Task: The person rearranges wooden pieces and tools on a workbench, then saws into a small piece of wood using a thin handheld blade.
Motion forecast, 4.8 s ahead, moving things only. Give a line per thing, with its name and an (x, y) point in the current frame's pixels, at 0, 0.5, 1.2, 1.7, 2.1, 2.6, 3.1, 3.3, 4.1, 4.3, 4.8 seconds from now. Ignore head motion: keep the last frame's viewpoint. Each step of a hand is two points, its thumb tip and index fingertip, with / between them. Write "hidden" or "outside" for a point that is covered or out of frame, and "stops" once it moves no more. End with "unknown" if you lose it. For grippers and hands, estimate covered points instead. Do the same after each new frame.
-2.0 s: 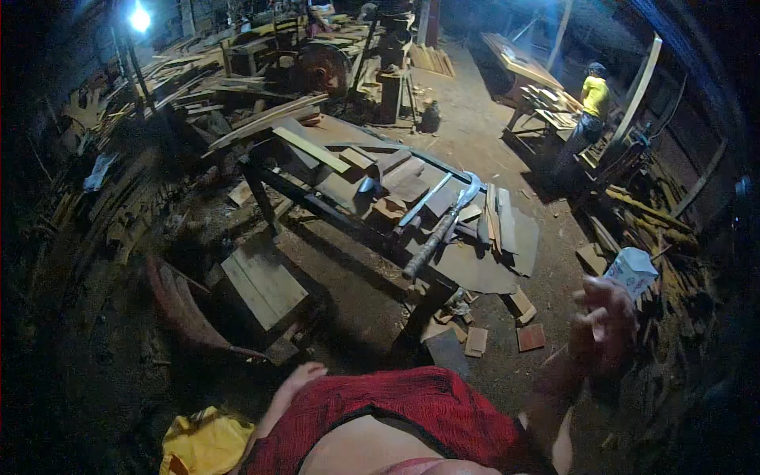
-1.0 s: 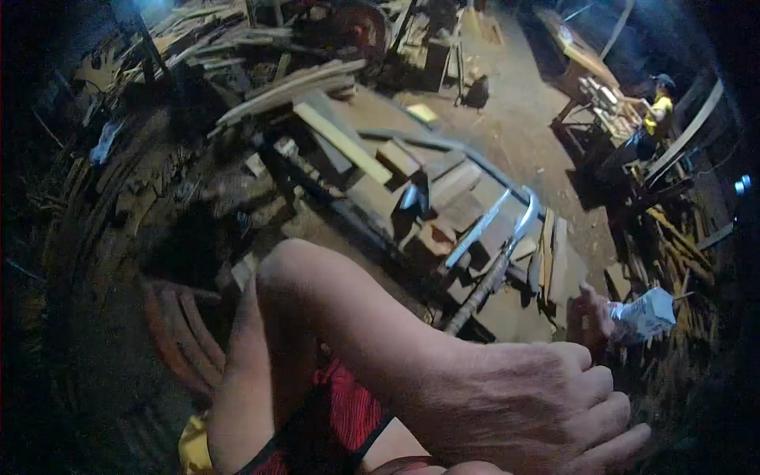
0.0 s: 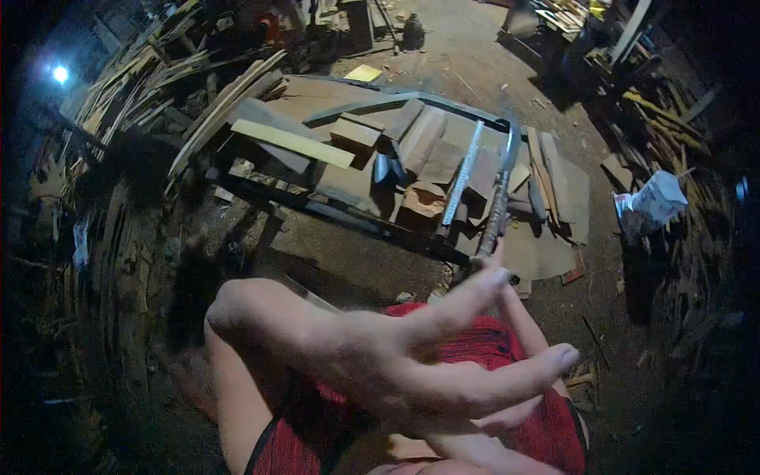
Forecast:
long-handled billhook: (499, 204) (522, 215) (517, 213) (518, 205) (520, 200) (514, 189) stops
pale yellow plank: (293, 142) (293, 142) (293, 142) (293, 142) (293, 142) (293, 142) (298, 161) (296, 154) (292, 154) (293, 153) (290, 139)
dark curled sandpaper sheet: (387, 167) (387, 167) (387, 167) (387, 167) (387, 167) (387, 167) (393, 170) (397, 165) (399, 158) (404, 144) (390, 142)
left hand: (485, 365)/(551, 398) (387, 302)/(381, 277) (396, 296)/(392, 283) (425, 303)/(414, 288) (419, 294)/(409, 277) (296, 149)/(283, 135) (271, 132)/(245, 139) (267, 124)/(243, 136) (241, 129)/(220, 136) (228, 128)/(213, 126) (229, 121)/(232, 122)
right hand: (475, 255)/(492, 235) (512, 266)/(517, 259) (519, 284)/(524, 275) (520, 271)/(526, 263) (525, 261)/(537, 244) (451, 196)/(455, 176) (400, 187)/(400, 157) (395, 184)/(402, 154) (386, 161)/(393, 147) (376, 139)/(377, 159) (372, 132)/(376, 137)

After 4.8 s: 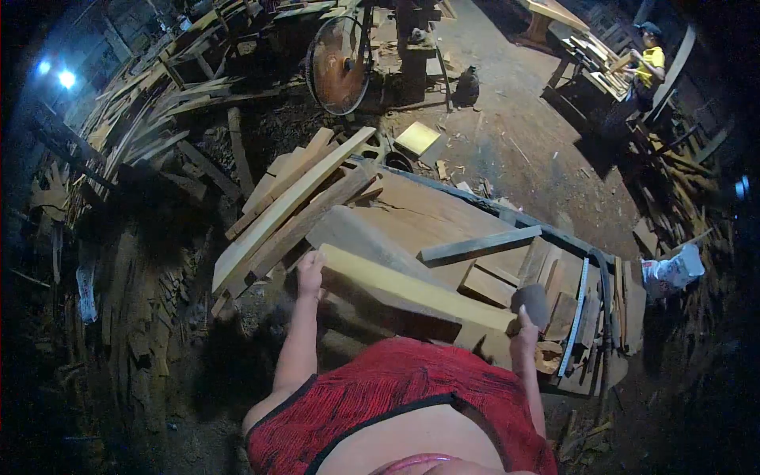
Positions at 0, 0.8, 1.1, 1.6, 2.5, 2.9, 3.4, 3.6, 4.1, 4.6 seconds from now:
pale yellow plank: (414, 290) (376, 204) (303, 193) (299, 202) stops
dark curled sandpaper sheet: (530, 305) (542, 319) (534, 318) (535, 325) (539, 324) (533, 326) (534, 322) (533, 321) (534, 321) (533, 313)
left hand: (323, 256)/(325, 254) (284, 241)/(297, 242) (240, 245)/(251, 246) (237, 244)/(241, 249) (394, 315)/(413, 272) (399, 323)/(435, 289) (396, 325)/(435, 290) (398, 324)/(435, 287) (425, 310)/(433, 274) (494, 312)/(488, 286)
right hand: (526, 307)/(525, 309) (541, 319)/(542, 322) (533, 319)/(536, 317) (529, 330)/(533, 325) (528, 334)/(537, 331) (519, 336)/(537, 328) (523, 335)/(536, 327) (524, 331)/(538, 326) (523, 331)/(536, 324) (528, 336)/(534, 321)

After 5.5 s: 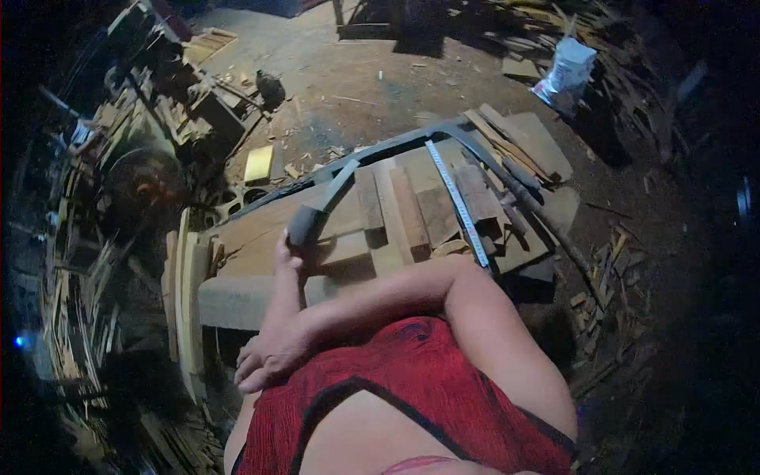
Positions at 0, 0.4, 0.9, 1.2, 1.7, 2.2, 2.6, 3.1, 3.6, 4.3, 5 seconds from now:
dark curled sandpaper sheet: (305, 227) (303, 235) (353, 253) (404, 260) (448, 235) (452, 237) (452, 237) (453, 240) (456, 201) (387, 224) (387, 224)
left hand: (286, 229)/(298, 224) (280, 235)/(298, 231) (326, 248)/(335, 241) (385, 261)/(390, 262) (330, 266)/(319, 229) (358, 241)/(339, 216) (380, 216)/(355, 193) (351, 208)/(362, 216) (400, 248)/(384, 226) (348, 297)/(334, 262) (347, 317)/(334, 281)
right hand: (260, 399)/(245, 394) (235, 401)/(254, 434) (390, 256)/(383, 244) (407, 268)/(402, 261) (447, 245)/(451, 233) (437, 257)/(443, 235) (439, 256)/(443, 235) (441, 257)/(445, 235) (454, 212)/(453, 200) (477, 191)/(479, 176) (521, 183)/(531, 173)

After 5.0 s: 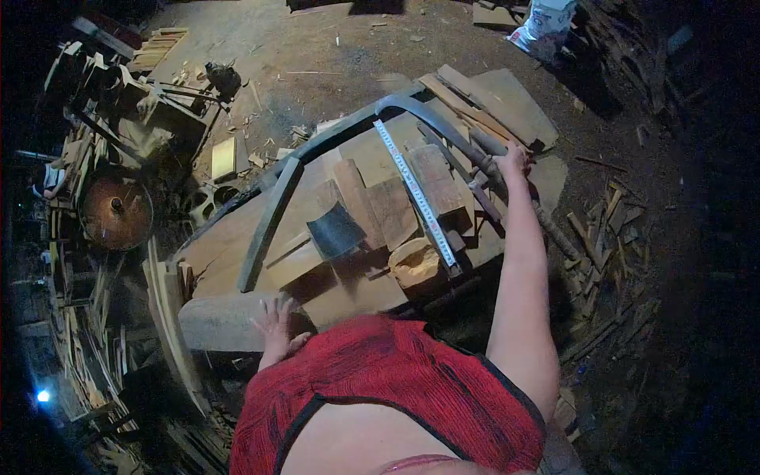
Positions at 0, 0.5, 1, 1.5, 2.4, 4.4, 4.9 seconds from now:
thin hand saw blade: (488, 144) (488, 176) (489, 178) (486, 151) (460, 149) (353, 242) (322, 256)
rough brown wooden batten: (152, 306) (152, 306) (152, 306) (152, 306) (152, 306) (142, 345) (139, 341)
left hand: (308, 336)/(289, 302) (309, 336)/(290, 303) (309, 336)/(289, 303) (307, 337)/(289, 304) (306, 337)/(287, 305) (159, 336)/(154, 329) (165, 339)/(159, 330)
right hand: (493, 159)/(506, 145) (491, 198)/(492, 196) (502, 200)/(507, 193) (495, 178)/(504, 165) (481, 192)/(487, 196) (381, 279)/(387, 270) (352, 297)/(359, 298)

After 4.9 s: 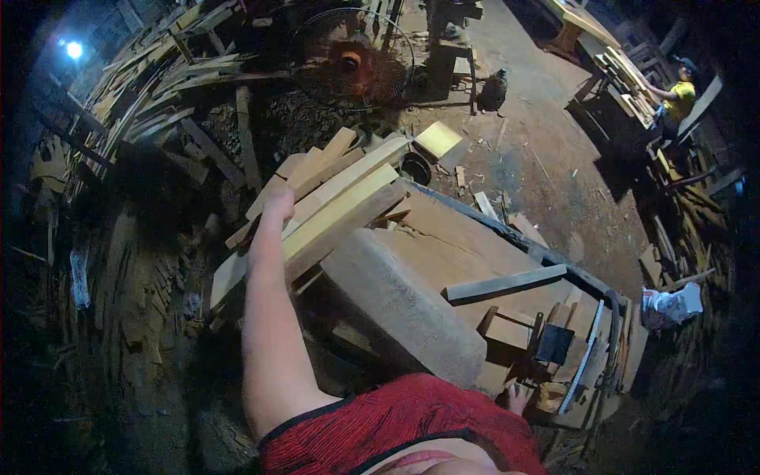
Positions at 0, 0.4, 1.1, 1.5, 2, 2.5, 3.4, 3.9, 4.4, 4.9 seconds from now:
thin hand saw blade: (531, 348) (531, 349) (530, 348) (530, 348) (526, 348) (525, 349) (528, 349) (529, 350) (542, 355) (545, 364)
rough brown wooden batten: (293, 196) (292, 192) (283, 133) (250, 169) (412, 291) (446, 332) (485, 338) (515, 350) (463, 369) (438, 388)
left hand: (287, 214)/(289, 197) (288, 202)/(285, 184) (260, 174)/(249, 158) (253, 164)/(250, 159) (375, 262)/(377, 260) (405, 314)/(402, 311) (450, 336)/(463, 305) (458, 334)/(474, 310) (450, 338)/(463, 317) (465, 365)/(471, 345)

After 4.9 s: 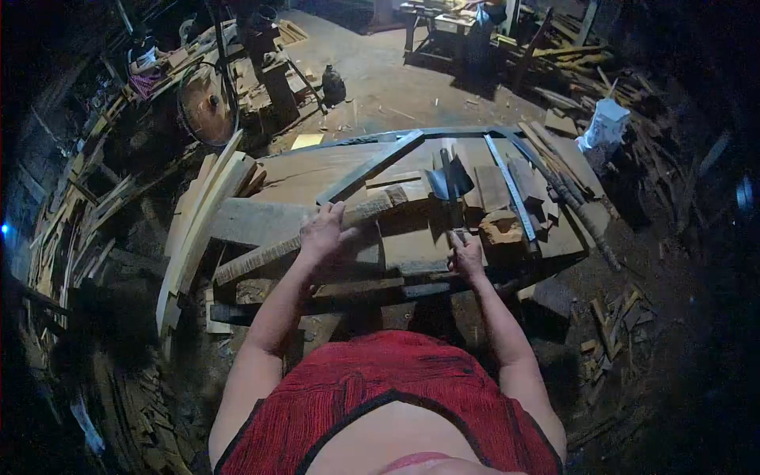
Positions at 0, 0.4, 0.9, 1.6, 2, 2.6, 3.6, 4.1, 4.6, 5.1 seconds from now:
thin hand saw blade: (451, 194) (398, 169) (378, 181) (406, 224) (390, 199) (402, 220) (411, 233) (381, 186) (401, 211) (404, 224)
left hand: (353, 229)/(342, 208) (366, 200)/(357, 207) (365, 196)/(358, 203) (370, 194)/(363, 200) (370, 196)/(358, 203) (367, 195)/(359, 199) (379, 197)/(361, 200) stops
right hand: (452, 235)/(451, 238) (423, 226)/(427, 221) (402, 226)/(412, 224) (430, 274)/(435, 266) (411, 252)/(414, 243) (423, 271)/(428, 262) (430, 281)/(435, 276) (407, 232)/(413, 230) (425, 262)/(429, 258) (427, 274)/(429, 263)

